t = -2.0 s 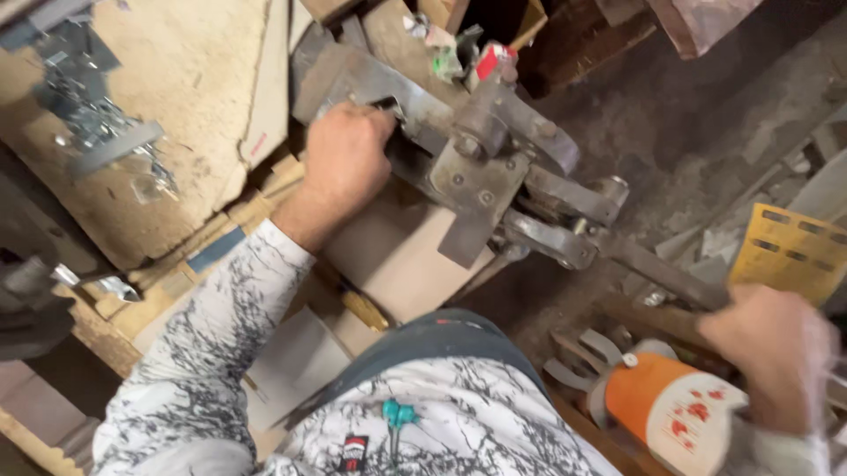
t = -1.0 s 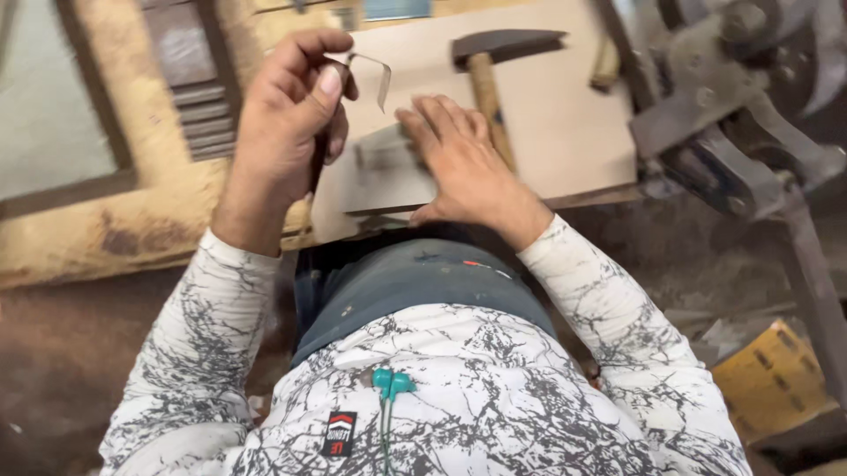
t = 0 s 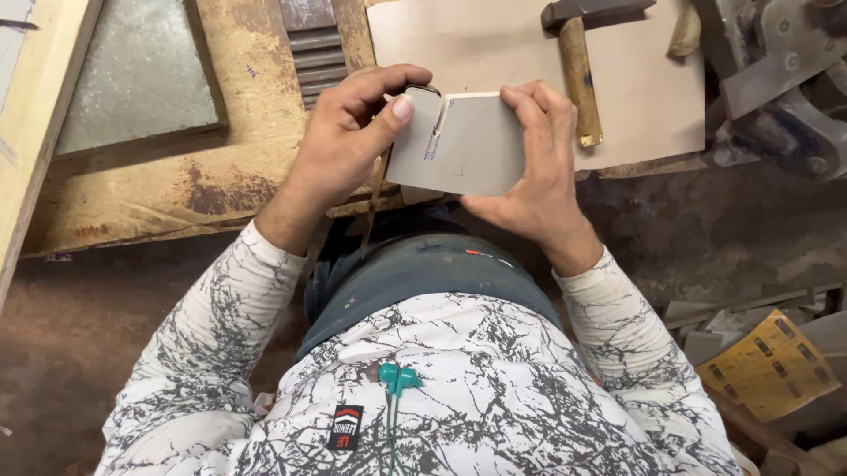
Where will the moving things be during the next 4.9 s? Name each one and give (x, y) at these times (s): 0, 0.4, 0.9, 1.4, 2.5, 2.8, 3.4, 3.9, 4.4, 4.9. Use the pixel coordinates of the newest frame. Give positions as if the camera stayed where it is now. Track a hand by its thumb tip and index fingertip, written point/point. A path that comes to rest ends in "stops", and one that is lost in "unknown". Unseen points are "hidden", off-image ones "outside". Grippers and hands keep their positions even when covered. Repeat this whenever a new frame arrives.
bent steel strip: (381, 172) (391, 171) (387, 167) (394, 164) (512, 123) (604, 148) outside outside outside outside
steel lever handle of bending machine: outside outside outside outside outside outside (776, 315) (759, 337) (757, 356) (761, 346)
left hand: (411, 105)/(425, 80) (422, 116)/(435, 93) (419, 110)/(438, 91) (415, 120)/(447, 89) (519, 92)/(532, 41) (562, 127)/(612, 101) outside outside stops
right hand: (467, 186)/(508, 92) (470, 184)/(507, 92) (467, 183)/(509, 88) (471, 183)/(516, 91) (492, 151)/(494, 145) (609, 160)/(613, 151) (724, 312)/(767, 316) (740, 352)/(759, 361) (732, 354)/(752, 360) (741, 357)/(758, 365)

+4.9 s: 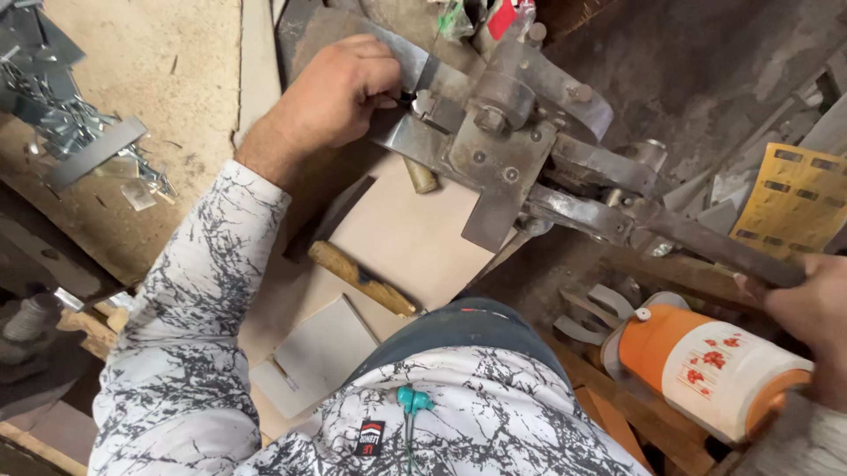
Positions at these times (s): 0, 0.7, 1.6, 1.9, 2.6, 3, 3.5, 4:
bent steel strip: (397, 99) (381, 38) (257, 262) (260, 373) (336, 327) (334, 344) (313, 366) (300, 361)
grey slotted template board: (315, 357) (315, 357) (315, 357) (316, 338) (344, 288) (324, 300) (292, 312) (300, 301)
steel lever handle of bending machine: (741, 257) (730, 250) (645, 298) stops
left hand: (390, 101)/(387, 92) (385, 110)/(391, 93) (276, 332)/(251, 332) (243, 439)/(223, 435) (319, 333)/(320, 322) (323, 353)/(287, 327) (264, 342)/(252, 324) (261, 331)/(251, 314)
right hand: (732, 277)/(756, 270) (738, 280)/(753, 265) (493, 268)/(513, 248) (378, 334)/(338, 281) (376, 240)/(308, 261) (366, 274)/(278, 267) (329, 307)/(247, 286) (331, 309)/(257, 281)

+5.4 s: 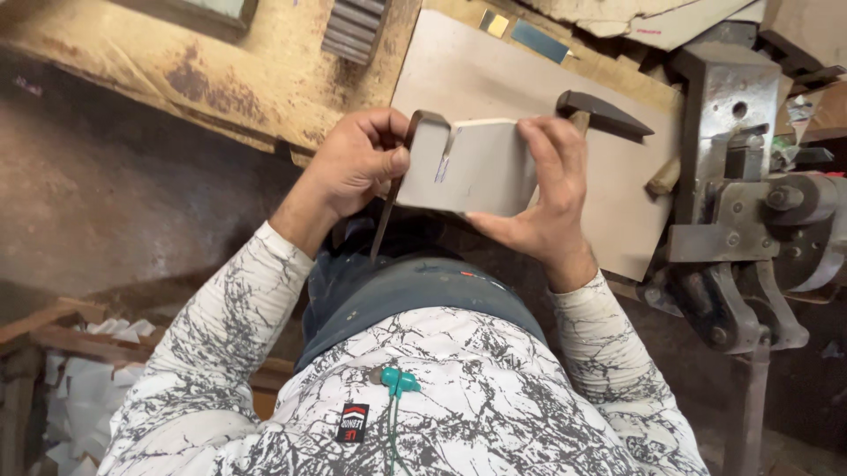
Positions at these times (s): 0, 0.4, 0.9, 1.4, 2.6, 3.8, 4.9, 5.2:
bent steel strip: (396, 185) (408, 70) outside outside outside (382, 126) (420, 146) (428, 147)
grey slotted template board: (466, 167) (474, 193) (475, 211) (475, 211) (475, 211) (468, 185) (497, 151) (503, 152)
wooden-handled hammer: (582, 126) (582, 126) (582, 195) (726, 171) (833, 147) (650, 133) stops
left hand: (409, 152)/(414, 139) (411, 83)/(408, 67) outside outside outside (417, 64)/(440, 44) (464, 111)/(478, 87) (456, 96)/(484, 89)
right hand: (465, 208)/(522, 124) (475, 237)/(512, 158) (558, 224)/(572, 207) (627, 148)/(639, 161) outside/(757, 23) (472, 229)/(499, 131) (486, 196)/(553, 113) (492, 193)/(562, 116)

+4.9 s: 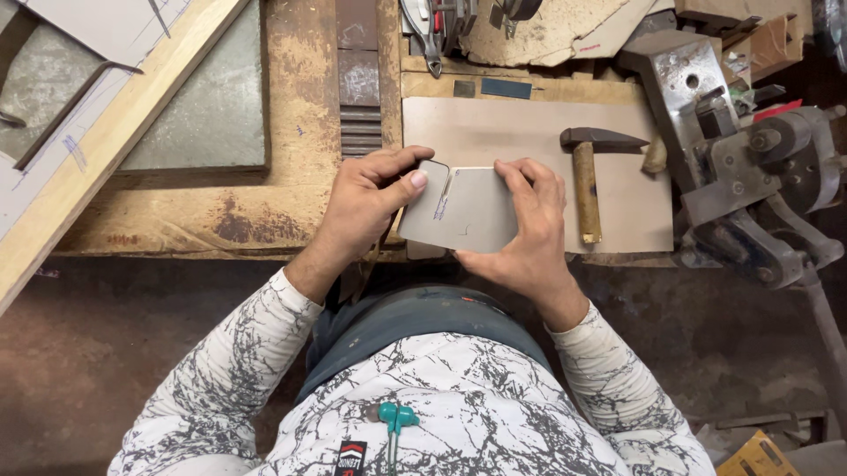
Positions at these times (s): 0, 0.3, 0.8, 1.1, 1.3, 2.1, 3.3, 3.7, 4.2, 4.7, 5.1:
bent steel strip: (393, 218) (400, 217) (392, 183) (495, 88) (557, 73) (687, 45) (694, 46) (648, 39) (430, 93) (419, 129) (412, 136)
grey slotted template board: (461, 208) (466, 208) (477, 213) (458, 160) (458, 160) (458, 160) (458, 160) (458, 160) (482, 150) (490, 118) (486, 115)
steel lever handle of bending machine: (830, 346) (830, 346) (830, 346) (830, 346) (830, 346) (774, 359) (767, 356) outside stops
left hand: (423, 180)/(430, 155) (412, 171)/(436, 154) (426, 145)/(430, 126) (494, 110)/(497, 91) (557, 89)/(566, 73) (672, 71)/(675, 70) (667, 60)/(685, 62) (713, 3)/(712, 5) (461, 29)/(479, 10) (445, 61)/(465, 49) (447, 74)/(455, 56)
right hand: (464, 246)/(499, 164) (468, 243)/(508, 166) (466, 246)/(520, 168) (508, 228)/(550, 179) (654, 254)/(709, 241) (711, 361)/(729, 372) (696, 362)/(709, 371) (739, 235)/(789, 231) (489, 190)/(515, 108) (489, 165)/(533, 68) (493, 162)/(531, 66)

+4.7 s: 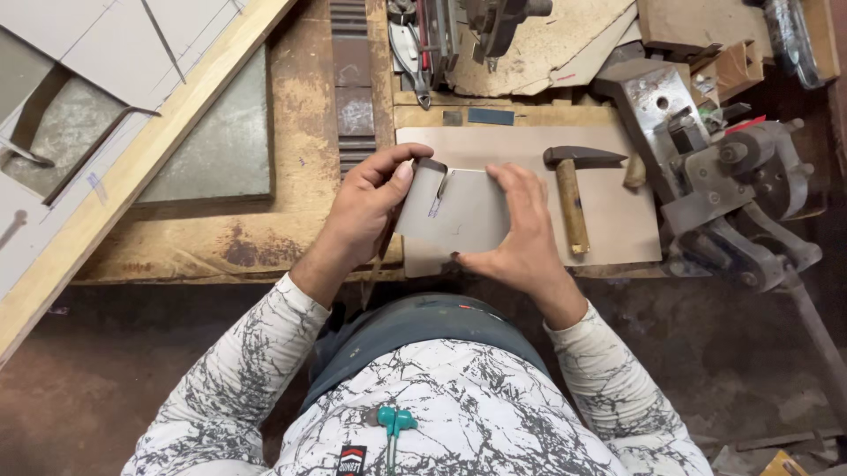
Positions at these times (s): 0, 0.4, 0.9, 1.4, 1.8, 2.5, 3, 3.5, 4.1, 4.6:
bent steel strip: (392, 225) (386, 231) (391, 221) (413, 195) (425, 186) (624, 192) (731, 59) (656, 115) (669, 100) (671, 90)
steel lever handle of bending machine: (823, 346) (823, 346) (823, 346) (823, 346) (823, 346) (823, 346) (734, 416) (748, 427) (734, 428) (725, 419)
left hand: (411, 165)/(429, 152) (414, 177)/(422, 157) (400, 161)/(426, 156) (429, 177)/(432, 152) (445, 155)/(443, 150) (571, 189)/(595, 176) (646, 95)/(663, 74) (621, 126)/(618, 124) (617, 126)/(623, 126) (622, 123)/(630, 124)
right hand: (460, 251)/(491, 168) (463, 249)/(488, 168) (465, 244)/(493, 163) (464, 260)/(496, 182) (464, 264)/(492, 197) (658, 206)/(669, 178) (687, 408)/(725, 416) (746, 458)/(765, 474) (703, 421)/(728, 437) (704, 415)/(723, 429)

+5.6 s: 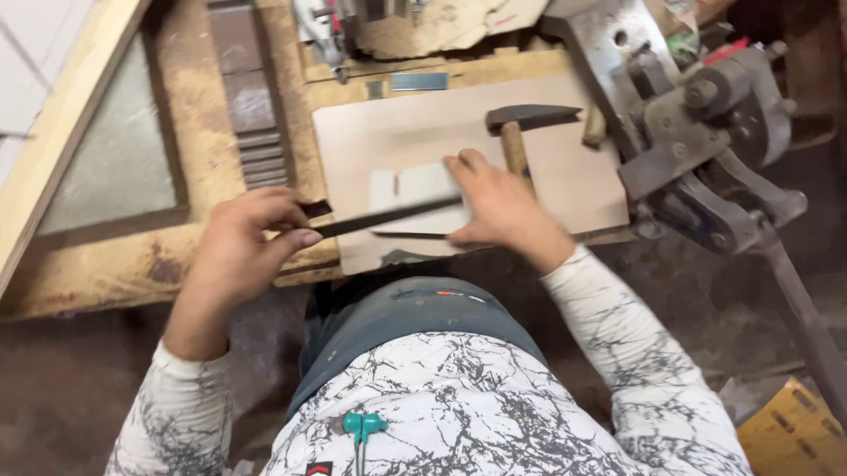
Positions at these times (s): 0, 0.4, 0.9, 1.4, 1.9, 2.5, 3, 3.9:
bent steel strip: (371, 219) (389, 248) (374, 241) (355, 237) (343, 239) (360, 163) (553, 56) (602, 38)
grey slotted template board: (421, 196) (415, 208) (383, 196) (369, 190) (367, 193) (414, 203) stops
steel lever handle of bending machine: (810, 324) (810, 324) (810, 324) (810, 324) (810, 324) (810, 324) (752, 343) (757, 370)
left hand: (317, 235)/(304, 225) (369, 243)/(359, 229) (358, 224)/(351, 196) (338, 204)/(338, 173) (338, 226)/(332, 167) (370, 162)/(365, 149) (559, 62)/(560, 49) (573, 67)/(578, 70)
right hand: (457, 233)/(446, 154) (467, 181)/(396, 151) (426, 209)/(375, 138) (405, 205)/(368, 123) (394, 220)/(381, 125) (444, 227)/(458, 148) (698, 327)/(738, 335) (728, 371)/(745, 359)

